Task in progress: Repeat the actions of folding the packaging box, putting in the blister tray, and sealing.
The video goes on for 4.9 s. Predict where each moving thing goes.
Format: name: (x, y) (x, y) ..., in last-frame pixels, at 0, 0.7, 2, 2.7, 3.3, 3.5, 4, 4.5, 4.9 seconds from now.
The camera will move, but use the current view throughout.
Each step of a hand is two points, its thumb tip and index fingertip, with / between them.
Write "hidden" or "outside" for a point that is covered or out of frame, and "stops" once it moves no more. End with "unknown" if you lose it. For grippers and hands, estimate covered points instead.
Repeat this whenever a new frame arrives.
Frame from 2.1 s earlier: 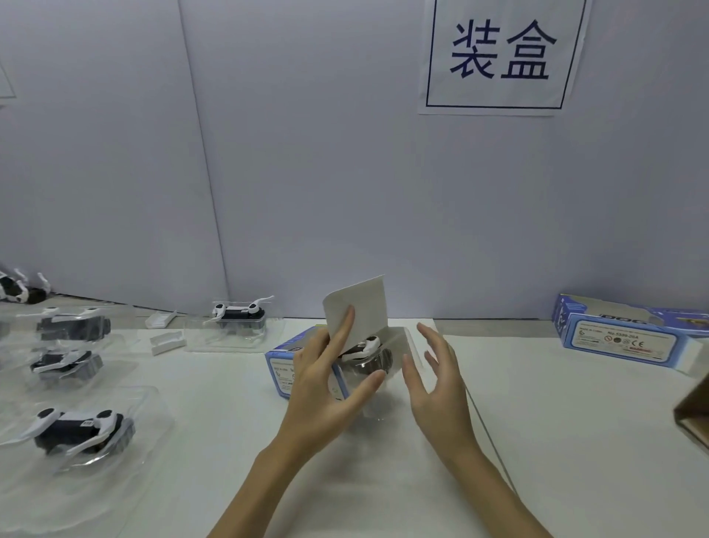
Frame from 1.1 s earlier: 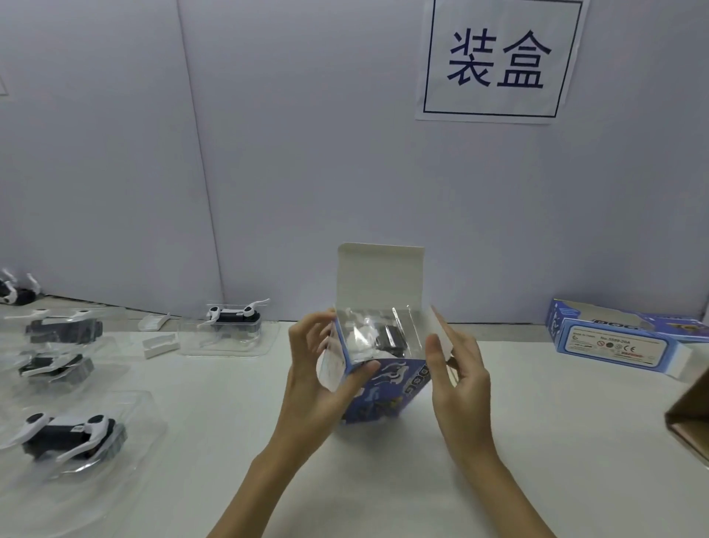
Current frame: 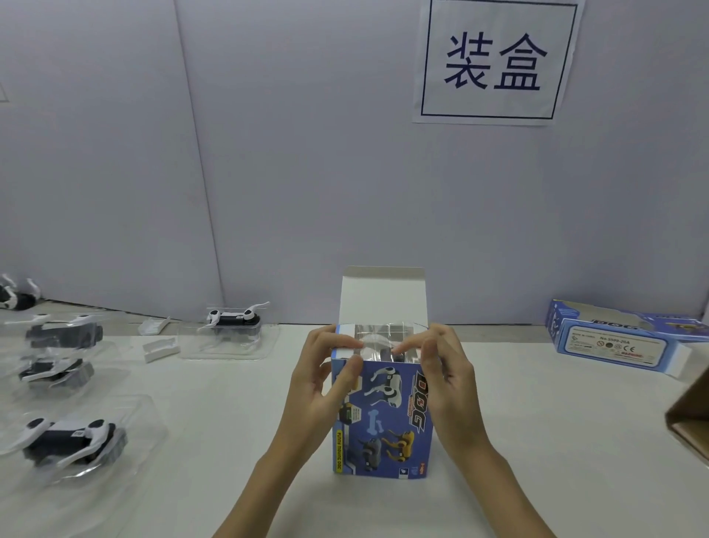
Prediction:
blue DOG toy packaging box: (382, 404) (382, 406) (387, 370) (341, 368) (338, 372) (337, 372) (337, 371) (348, 384) (355, 392)
left hand: (357, 348)/(361, 343) (361, 347)/(364, 343) (369, 356)/(337, 317) (398, 416)/(377, 344) (393, 414)/(384, 349) (393, 414)/(381, 348) (394, 413)/(375, 335) (402, 388)/(354, 316) (407, 390)/(353, 323)
right hand: (423, 333)/(398, 343) (426, 340)/(412, 337) (417, 342)/(430, 334) (404, 357)/(409, 344) (398, 362)/(394, 319) (398, 362)/(392, 321) (395, 367)/(388, 325) (413, 351)/(406, 310) (415, 356)/(406, 325)

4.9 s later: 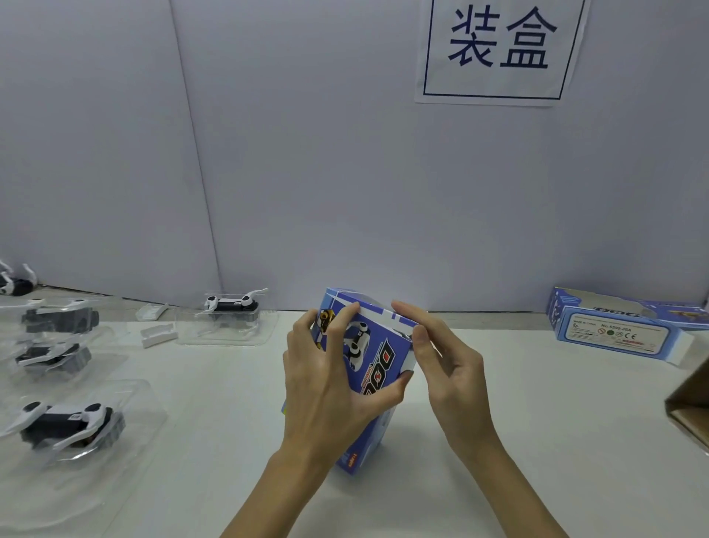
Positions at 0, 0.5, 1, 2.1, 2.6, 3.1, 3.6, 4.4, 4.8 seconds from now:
blue DOG toy packaging box: (352, 377) (354, 374) (358, 374) (353, 382) (352, 383) (358, 382) (364, 374) (379, 373) (366, 373)
left hand: (406, 376)/(351, 307) (412, 368)/(363, 303) (406, 372)/(364, 306) (405, 374)/(362, 319) (386, 367)/(349, 317) (392, 370)/(356, 303) (357, 379)/(352, 330) (351, 351)/(330, 323) (339, 349)/(338, 343)
right hand: (414, 341)/(405, 310) (420, 335)/(408, 307) (396, 342)/(394, 307) (402, 334)/(387, 310) (371, 341)/(367, 318) (386, 337)/(387, 317) (392, 358)/(407, 298) (424, 330)/(423, 333) (429, 337)/(417, 352)

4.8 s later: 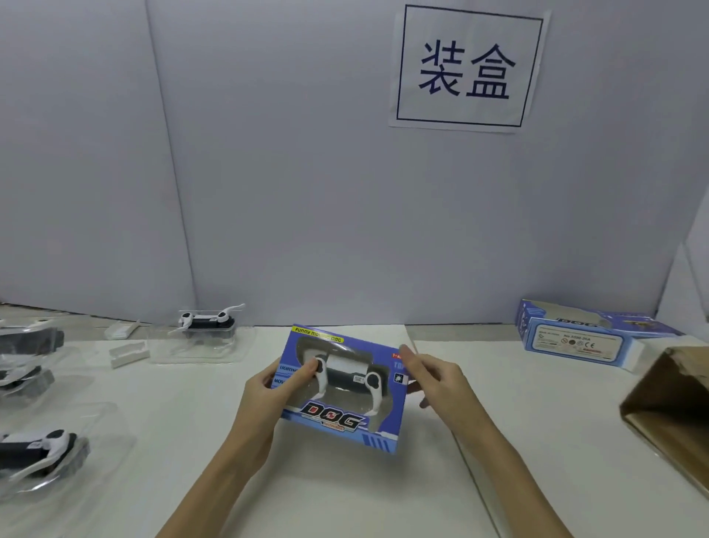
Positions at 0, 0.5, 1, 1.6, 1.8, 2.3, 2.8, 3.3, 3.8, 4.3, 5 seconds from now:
blue DOG toy packaging box: (341, 388) (596, 268) outside hidden hidden hidden hidden hidden hidden hidden hidden
clear blister tray with robot dog: (346, 379) (600, 266) hidden hidden hidden hidden hidden hidden hidden hidden hidden
blue DOG toy packaging box: (579, 333) (579, 333) (579, 333) (579, 333) (571, 331) (475, 313) (324, 374) (350, 392) (355, 403) (351, 399) (347, 391)
left hand: (315, 365)/(315, 359) (284, 346)/(308, 357) (334, 407)/(333, 401) (342, 389)/(322, 411) (340, 388)/(324, 406) (329, 378)/(324, 403) (300, 346)/(301, 350) (348, 365)/(319, 318) (340, 359)/(329, 337) (304, 332)/(326, 334) (324, 339)/(303, 328)
right hand: (403, 351)/(392, 366) (596, 312)/(571, 318) (413, 381)/(403, 385) (510, 330)/(522, 299) (535, 339)/(558, 319) (453, 344)/(473, 320) (362, 379)/(356, 373) (382, 348)/(396, 313) (373, 352)/(382, 326) (379, 347)/(398, 309) (399, 326)/(390, 311)

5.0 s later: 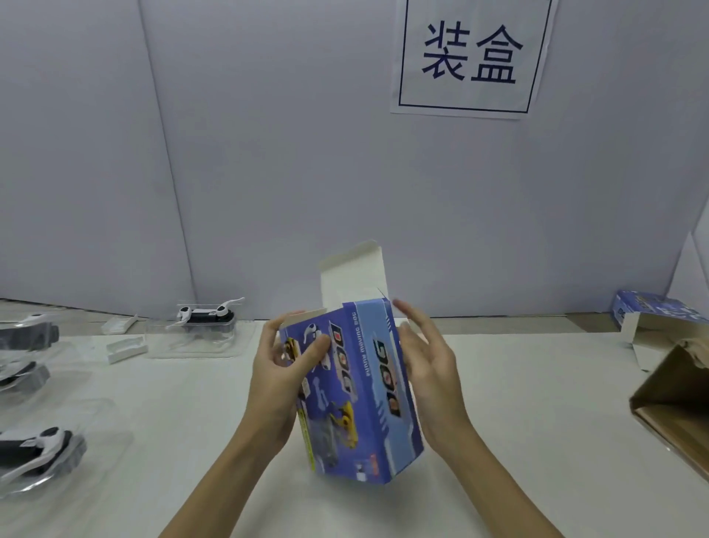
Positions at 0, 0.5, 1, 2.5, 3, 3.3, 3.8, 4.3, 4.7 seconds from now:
blue DOG toy packaging box: (352, 388) (342, 396) (340, 397) hidden hidden hidden (248, 352) (258, 358) (267, 360)
clear blister tray with robot dog: (31, 453) (31, 453) (31, 453) (31, 453) (32, 461) (167, 333) (267, 351) (360, 368) (378, 366)
left hand: (325, 333)/(303, 321) (339, 339)/(312, 331) (338, 338)/(311, 311) unknown
right hand: (403, 319)/(394, 303) (385, 335)/(379, 333) (388, 330)/(407, 298) unknown

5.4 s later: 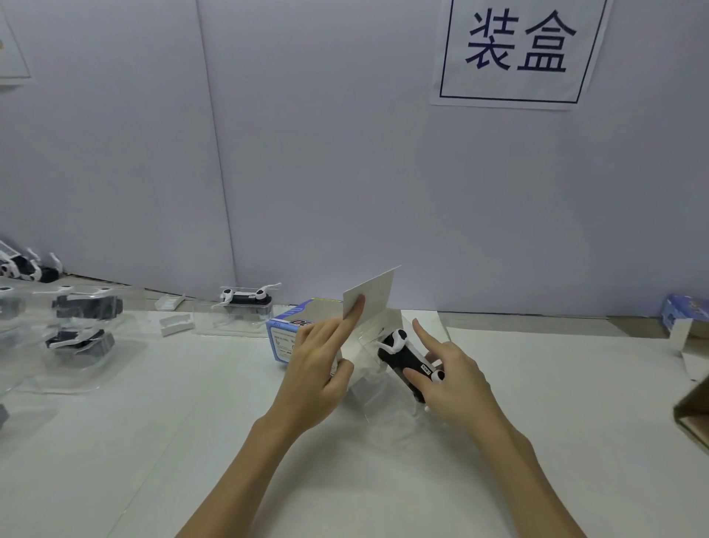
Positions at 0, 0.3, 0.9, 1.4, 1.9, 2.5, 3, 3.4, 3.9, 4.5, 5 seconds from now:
blue DOG toy packaging box: (316, 336) (321, 342) (350, 354) (358, 349) (401, 350) (391, 380) (392, 378) (391, 374) (356, 343) (357, 350) (356, 350)
clear blister tray with robot dog: (408, 364) (409, 369) (401, 376) (384, 356) (398, 333) (390, 327) hidden hidden hidden hidden hidden
left hand: (340, 359)/(358, 298) (341, 363)/(360, 305) (422, 400)/(398, 322) (368, 357)/(376, 305) (402, 358)/(355, 297) (373, 332)/(372, 324) (381, 338)/(363, 308) (371, 324)/(364, 306) (409, 386)/(383, 306) (409, 389)/(400, 324) (409, 388)/(402, 322)
right hand: (405, 364)/(414, 315) (411, 368)/(416, 319) (444, 363)/(444, 326) (412, 347)/(410, 346) (458, 314)/(456, 314) (435, 314)/(412, 308) (459, 326)/(425, 320) (410, 329)/(422, 316) (419, 334)/(425, 329) (417, 332)/(410, 298) (414, 337)/(405, 301)

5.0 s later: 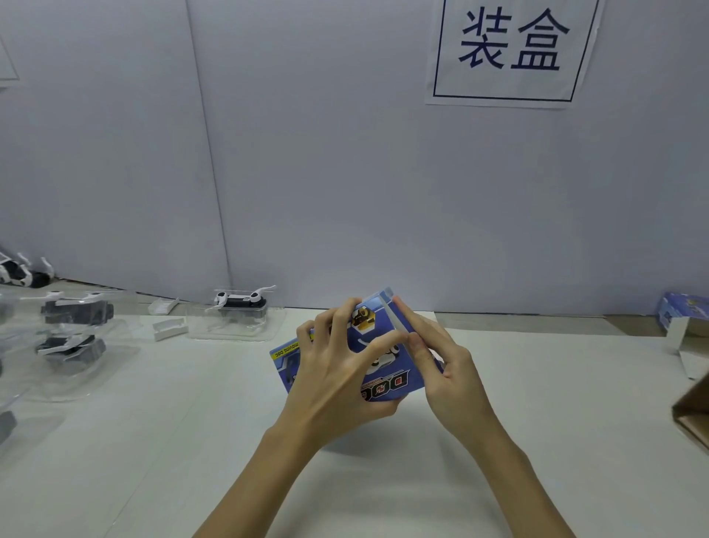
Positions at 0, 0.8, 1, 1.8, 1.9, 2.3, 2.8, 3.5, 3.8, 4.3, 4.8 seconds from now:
blue DOG toy packaging box: (350, 354) (344, 350) (344, 351) (351, 350) (352, 351) (349, 351) (348, 356) (355, 348) (374, 346) (361, 376) outside
clear blister tray with robot dog: hidden hidden hidden hidden hidden hidden hidden (353, 356) (375, 341) (365, 369) outside
left hand: (405, 391)/(397, 325) (399, 373)/(365, 304) (398, 372)/(364, 306) (407, 367)/(371, 303) (410, 371)/(375, 304) (403, 369)/(371, 298) (404, 368)/(370, 296) (301, 310)/(316, 327) (350, 339)/(346, 321) (336, 351)/(341, 335) (317, 334)/(339, 348)
right hand: (409, 340)/(400, 303) (418, 331)/(404, 294) (422, 327)/(409, 290) (409, 332)/(399, 302) (415, 331)/(403, 301) (396, 343)/(401, 301) (394, 341)/(392, 306) (374, 361)/(411, 296) (406, 339)/(410, 325) (415, 352)/(413, 372) (605, 306)/(628, 321)

